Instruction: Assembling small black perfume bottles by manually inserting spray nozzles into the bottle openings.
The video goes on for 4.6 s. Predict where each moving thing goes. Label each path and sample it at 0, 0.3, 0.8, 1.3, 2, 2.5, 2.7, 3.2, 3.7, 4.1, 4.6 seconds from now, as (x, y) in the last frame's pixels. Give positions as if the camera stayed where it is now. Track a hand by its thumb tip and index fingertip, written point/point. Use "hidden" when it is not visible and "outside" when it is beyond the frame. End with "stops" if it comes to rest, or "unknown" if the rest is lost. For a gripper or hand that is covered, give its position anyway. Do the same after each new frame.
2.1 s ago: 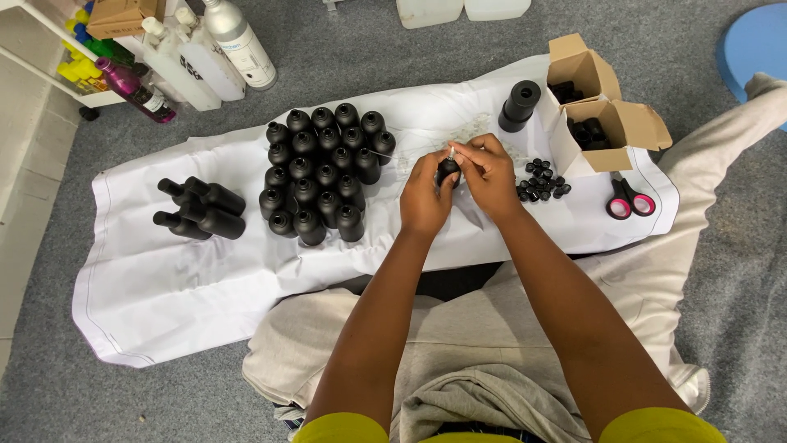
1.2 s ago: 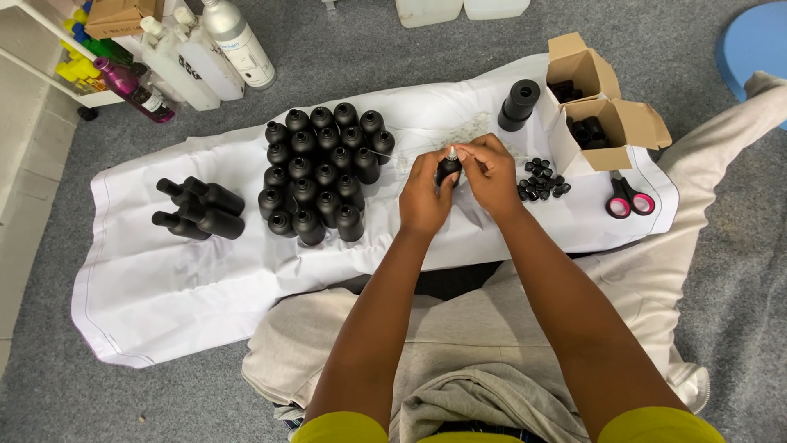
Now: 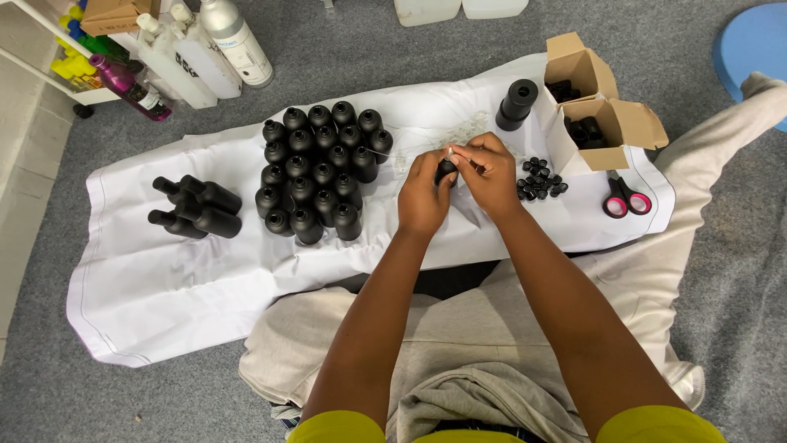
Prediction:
left hand: (453, 174)/(447, 156) (452, 174)/(446, 153) (450, 173)/(443, 145) stops

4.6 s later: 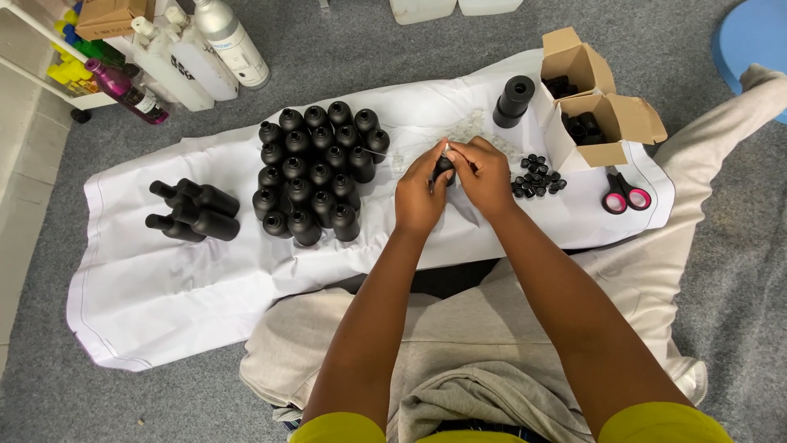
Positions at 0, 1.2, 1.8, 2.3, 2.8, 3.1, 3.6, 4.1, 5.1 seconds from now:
right hand: (452, 150)/(446, 139) (448, 152)/(449, 141) (452, 150)/(445, 136) (449, 151)/(444, 141) (448, 152)/(446, 136) (450, 152)/(447, 140) (458, 150)/(451, 135) (543, 73)/(528, 58) (570, 102)/(564, 96)

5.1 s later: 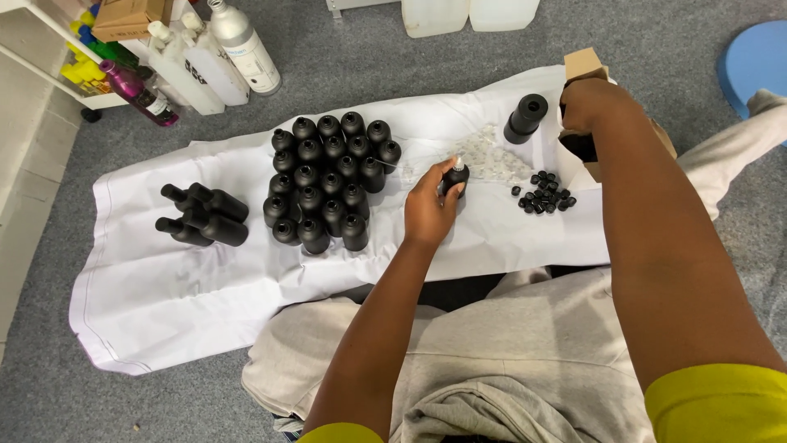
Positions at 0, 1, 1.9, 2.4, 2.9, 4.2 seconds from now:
small black collar ring: hidden hidden hidden hidden (557, 105) (580, 63)
right hand: (581, 123)/(575, 117) (570, 118)/(566, 107) (562, 132)/(554, 114) (577, 136)/(555, 115) (564, 112)/(557, 107) (583, 72)/(581, 66)

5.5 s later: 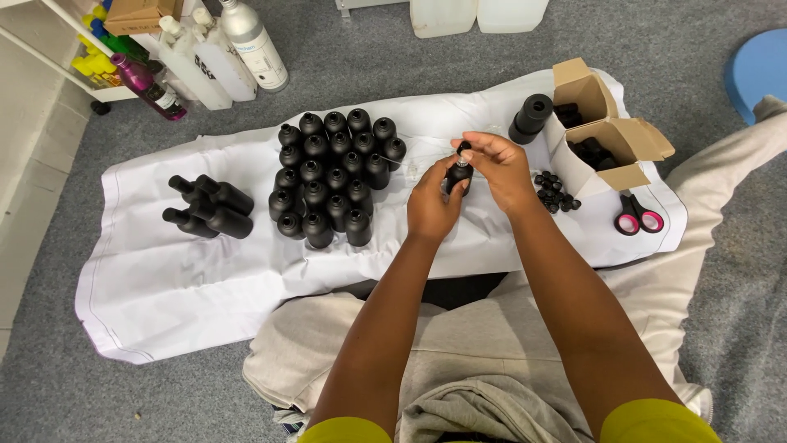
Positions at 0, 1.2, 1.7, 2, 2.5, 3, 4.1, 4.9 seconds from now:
right hand: (462, 155)/(464, 133) (463, 156)/(460, 144) (464, 156)/(458, 147) (462, 155)/(456, 149) (460, 158)/(457, 152) (460, 158)/(457, 152) (464, 162)/(462, 145) (465, 160)/(461, 147)

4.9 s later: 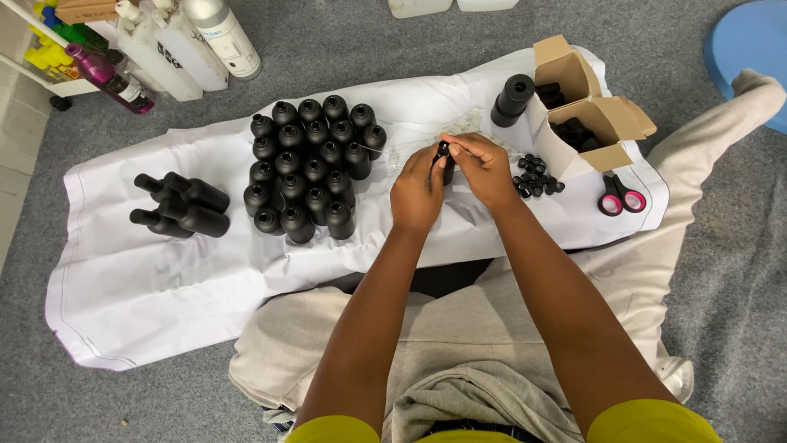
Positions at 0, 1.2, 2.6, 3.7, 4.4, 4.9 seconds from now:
black cylindrical pressing tool: (512, 100) (512, 100) (504, 100) (516, 76) (459, 118) (452, 123)
right hand: (451, 146)/(446, 133) (453, 147)/(443, 134) (522, 104)/(517, 74) (554, 50)/(520, 59) (460, 107)/(462, 80) (447, 125)/(448, 86)

